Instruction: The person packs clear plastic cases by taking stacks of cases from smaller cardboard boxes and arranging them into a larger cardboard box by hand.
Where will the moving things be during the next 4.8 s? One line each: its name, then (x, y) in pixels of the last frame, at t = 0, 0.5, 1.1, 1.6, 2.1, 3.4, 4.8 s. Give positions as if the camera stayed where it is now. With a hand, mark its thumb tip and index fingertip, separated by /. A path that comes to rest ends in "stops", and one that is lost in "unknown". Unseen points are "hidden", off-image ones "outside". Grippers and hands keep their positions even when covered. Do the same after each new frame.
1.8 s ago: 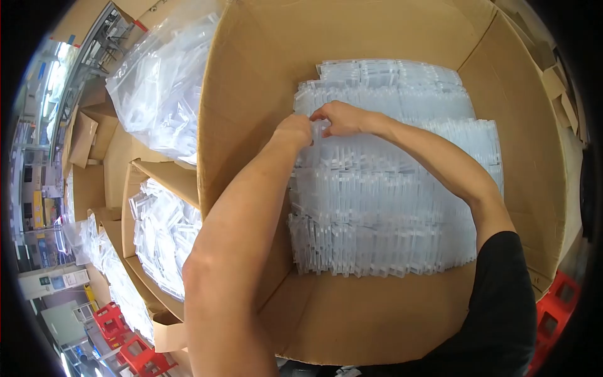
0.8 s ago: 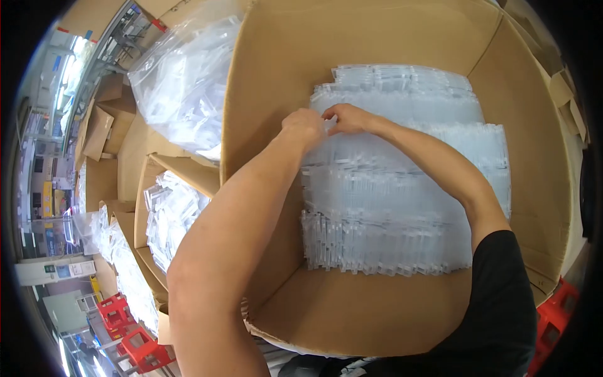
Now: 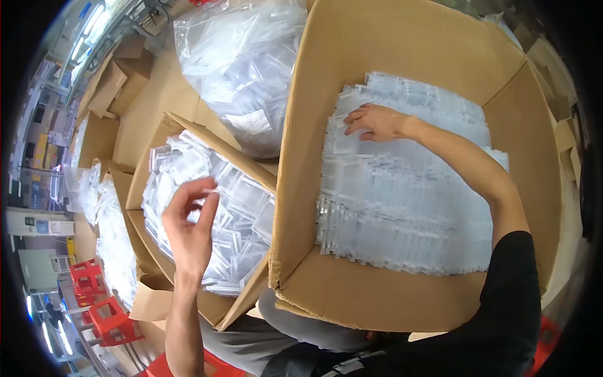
stack of clear plastic cases: hidden hidden hidden hidden (237, 209) (94, 280) (274, 301)
left hand: (212, 195)/(211, 184) (245, 258)/(234, 234) (245, 285)/(235, 271) (231, 291)/(224, 280) (252, 352)/(252, 340) (98, 292)/(176, 298) (171, 324)/(359, 264)
right hand: (357, 136)/(347, 129) (385, 153)/(369, 139) (247, 233)/(245, 213) (253, 238)/(256, 203) (238, 224)/(236, 220) unknown

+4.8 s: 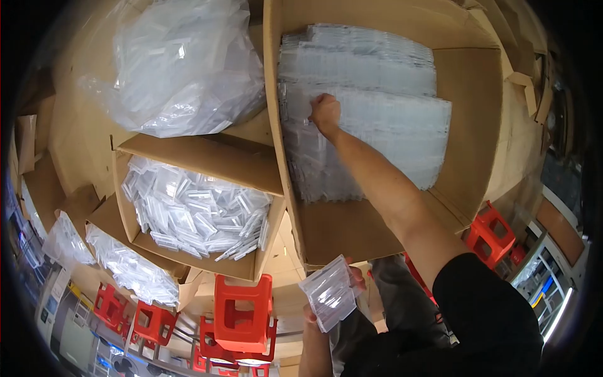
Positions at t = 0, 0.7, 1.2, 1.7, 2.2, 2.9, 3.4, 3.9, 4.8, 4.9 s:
stack of clear plastic cases: (330, 293) (328, 295) (323, 293) (331, 295) (327, 302) (282, 341) (302, 315) (313, 299) (298, 312) (282, 316)
left hand: (311, 322)/(350, 261) (311, 321)/(348, 261) (309, 318)/(347, 259) (312, 321)/(350, 261) (314, 326)/(347, 267) (263, 360)/(291, 309) (286, 344)/(315, 282) (302, 331)/(328, 267) (280, 333)/(312, 277) (262, 335)/(295, 282)
right hand: (313, 100)/(317, 102) (325, 94)/(329, 92) (338, 96)/(339, 84) (338, 119)/(338, 109) (323, 144)/(326, 146) (308, 202)/(309, 196) (298, 159)/(307, 146) (302, 161)/(301, 145) (337, 153)/(342, 149) (321, 207)/(324, 200)

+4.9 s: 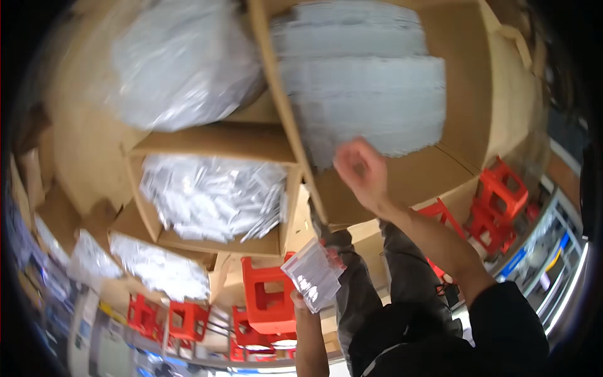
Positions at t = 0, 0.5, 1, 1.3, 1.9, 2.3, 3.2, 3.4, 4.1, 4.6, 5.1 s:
stack of clear plastic cases: (314, 275) (282, 306) (288, 321) (404, 348) (524, 353) (506, 374) hidden hidden hidden hidden outside
small bunch of clear plastic cases: hidden (272, 173) (262, 198) (450, 304) hidden hidden hidden hidden hidden hidden hidden
left hand: (297, 296)/(321, 241) (268, 326)/(284, 277) (276, 340)/(284, 291) (393, 376)/(394, 315) unknown
right hand: (335, 162)/(338, 155) (276, 196)/(279, 193) (272, 228)/(275, 225) (468, 306)/(459, 299) (531, 344)/(528, 341) (519, 359)/(515, 358) unknown

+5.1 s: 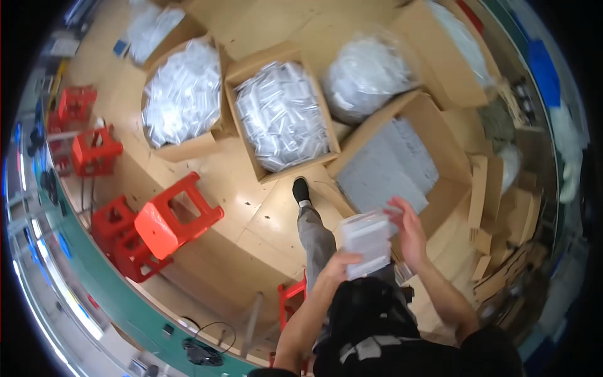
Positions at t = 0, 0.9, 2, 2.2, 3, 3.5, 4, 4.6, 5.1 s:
stack of clear plastic cases: (367, 244) (321, 194) (408, 228) (395, 224) (271, 212) (375, 206) (450, 236) (453, 218) (451, 196)
left hand: (359, 260)/(377, 226) (313, 197)/(319, 181) (397, 226)/(402, 225) (388, 230)/(391, 222) (260, 217)/(276, 202) (367, 218)/(368, 200) (447, 243)/(444, 234) (447, 205)/(440, 206) (450, 192)/(448, 195)
right hand: (401, 214)/(395, 196) (354, 175)/(354, 174) (416, 243)/(417, 213) (402, 238)/(403, 206) (302, 163)/(304, 161) (399, 208)/(393, 190) (464, 243)/(467, 222) (460, 222)/(459, 207) (448, 211)/(452, 198)

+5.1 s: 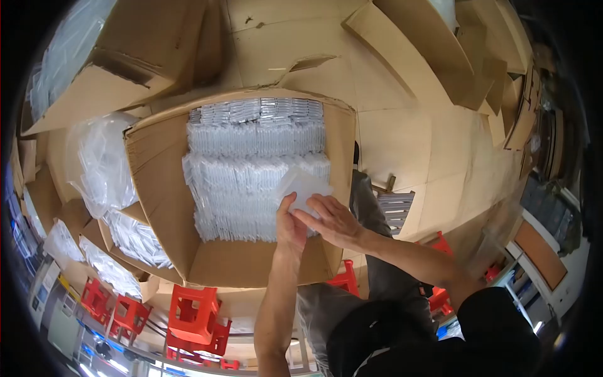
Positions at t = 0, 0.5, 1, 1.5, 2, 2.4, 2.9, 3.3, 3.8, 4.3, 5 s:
stack of clear plastic cases: (304, 191) (297, 126) (311, 135) (302, 145) (302, 147) (301, 153) (299, 156) (305, 150) (309, 149) (304, 151) (303, 155)
left hand: (291, 193)/(303, 185) (305, 136)/(291, 122) (320, 147)/(311, 132) (316, 153)/(297, 135) (323, 153)/(307, 147) (320, 159)/(300, 148) (310, 160)/(301, 152) (316, 159)/(309, 149) (314, 160)/(307, 152) (316, 159)/(308, 147) (308, 222)/(303, 204)
right hand: (317, 221)/(296, 210) (345, 173)/(330, 164) (337, 159)/(321, 151) (311, 134)/(320, 134) (312, 138)/(307, 128) (322, 138)/(309, 131) (320, 144)/(298, 135) (319, 140)/(315, 125) (329, 133)/(323, 125) (320, 145)/(314, 131) (321, 141)/(309, 141)

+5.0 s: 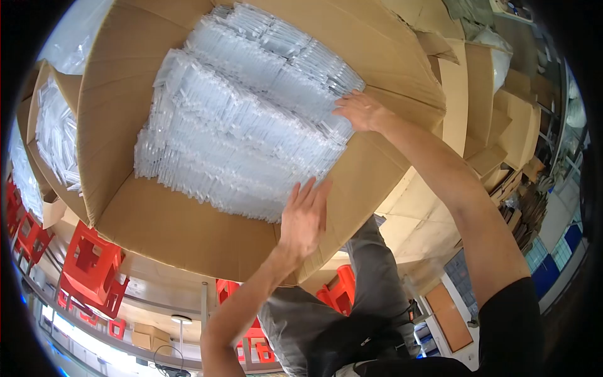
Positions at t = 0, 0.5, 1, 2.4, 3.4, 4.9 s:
left hand: (319, 208)/(326, 182) (323, 284)/(335, 270) (248, 373)/(255, 374) (60, 177)/(49, 163) unknown
right hand: (354, 121)/(338, 114) (351, 132)/(330, 116) (323, 331)/(313, 329) (220, 376)/(223, 371) unknown

